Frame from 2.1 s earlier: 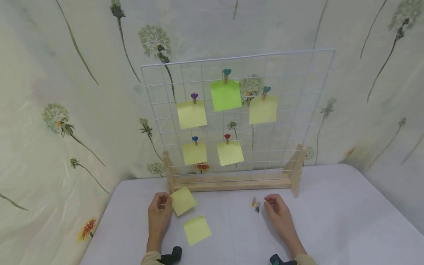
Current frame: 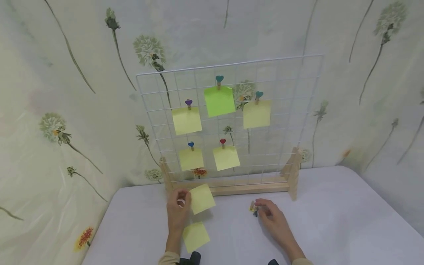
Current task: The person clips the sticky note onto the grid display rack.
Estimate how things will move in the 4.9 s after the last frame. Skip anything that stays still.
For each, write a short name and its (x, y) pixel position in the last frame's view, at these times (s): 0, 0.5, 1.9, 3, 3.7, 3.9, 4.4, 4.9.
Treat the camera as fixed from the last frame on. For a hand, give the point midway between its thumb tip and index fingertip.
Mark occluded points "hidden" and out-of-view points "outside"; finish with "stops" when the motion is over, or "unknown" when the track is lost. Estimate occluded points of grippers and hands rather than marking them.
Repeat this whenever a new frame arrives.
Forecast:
yellow sticky note: (201, 199) (207, 195) (223, 187) (234, 179) (233, 177) (234, 176) (239, 174) (245, 171)
left hand: (198, 191) (204, 187) (219, 178) (228, 170) (227, 168) (229, 167) (234, 164) (240, 161)
right hand: (263, 203) (263, 204) (259, 210) (258, 214) (258, 212) (258, 210) (261, 206) (262, 206)

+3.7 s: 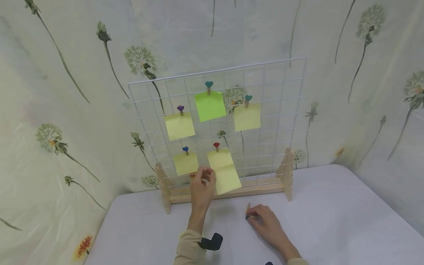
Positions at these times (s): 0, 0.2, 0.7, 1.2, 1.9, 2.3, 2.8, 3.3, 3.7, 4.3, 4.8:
yellow sticky note: (227, 180) (229, 178) (234, 176) (239, 172) (244, 167) (245, 165) (247, 162) (249, 161) (249, 159) stops
wooden clip with dark green heart: (247, 216) (248, 214) (251, 210) (251, 210) (251, 209) (251, 209) (253, 208) (255, 206) (255, 205) (256, 204) (260, 201)
left hand: (222, 171) (223, 170) (228, 167) (233, 163) (238, 158) (239, 156) (242, 154) (245, 151) (246, 148) stops
right hand: (254, 213) (254, 211) (257, 207) (258, 207) (258, 205) (258, 205) (260, 203) (263, 201) (264, 200) (265, 199) (269, 197)

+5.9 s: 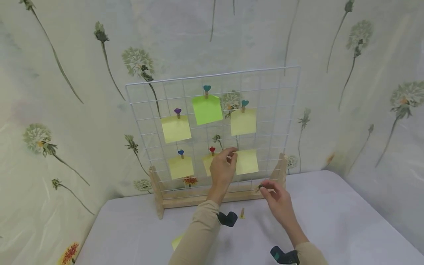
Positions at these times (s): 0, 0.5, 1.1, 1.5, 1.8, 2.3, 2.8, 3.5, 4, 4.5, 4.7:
wooden clip with dark green heart: (259, 188) (257, 175) (254, 162) (249, 156) (248, 154) (248, 153) (247, 150) (245, 150) stops
right hand: (267, 184) (266, 173) (261, 160) (257, 153) (256, 151) (255, 149) (255, 147) (252, 146) stops

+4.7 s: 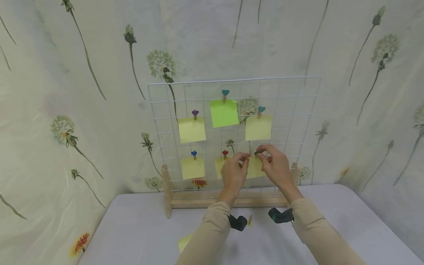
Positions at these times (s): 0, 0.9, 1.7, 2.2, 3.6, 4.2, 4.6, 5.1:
right hand: (263, 152) (263, 152) (263, 152) (262, 151) (263, 149) (269, 154) (269, 164) (270, 171)

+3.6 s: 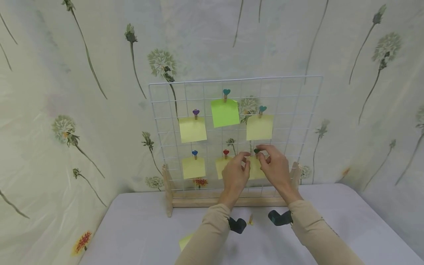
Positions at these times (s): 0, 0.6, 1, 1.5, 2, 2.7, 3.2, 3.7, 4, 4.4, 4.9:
left hand: (256, 157) (256, 158) (256, 157) (256, 159) (254, 162) (252, 170) (249, 176) (246, 182) (243, 187) (239, 192) (234, 200)
right hand: (264, 149) (270, 154) (271, 164) (272, 171) (269, 179) (266, 187) (264, 192) (262, 195) (262, 198) (261, 201) (261, 205)

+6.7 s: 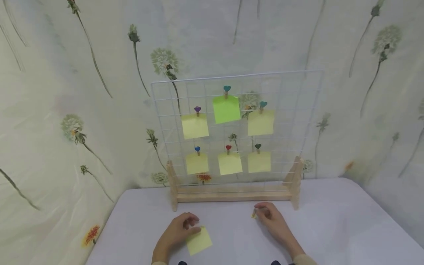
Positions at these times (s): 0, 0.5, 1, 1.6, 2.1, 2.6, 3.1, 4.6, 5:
yellow sticky note: (199, 241) (199, 239) (199, 236) (197, 224) (197, 220) (204, 211) (209, 206) (212, 187) (212, 184)
wooden clip with yellow heart: (254, 213) (254, 213) (253, 212) (253, 212) (253, 212) (256, 210) (256, 209) (250, 206) (247, 202)
left hand: (208, 221) (206, 226) (206, 221) (202, 211) (202, 207) (210, 198) (211, 193) (215, 179) (216, 177)
right hand: (263, 206) (262, 206) (260, 209) (259, 210) (258, 209) (261, 203) (262, 202) (258, 201) (254, 198)

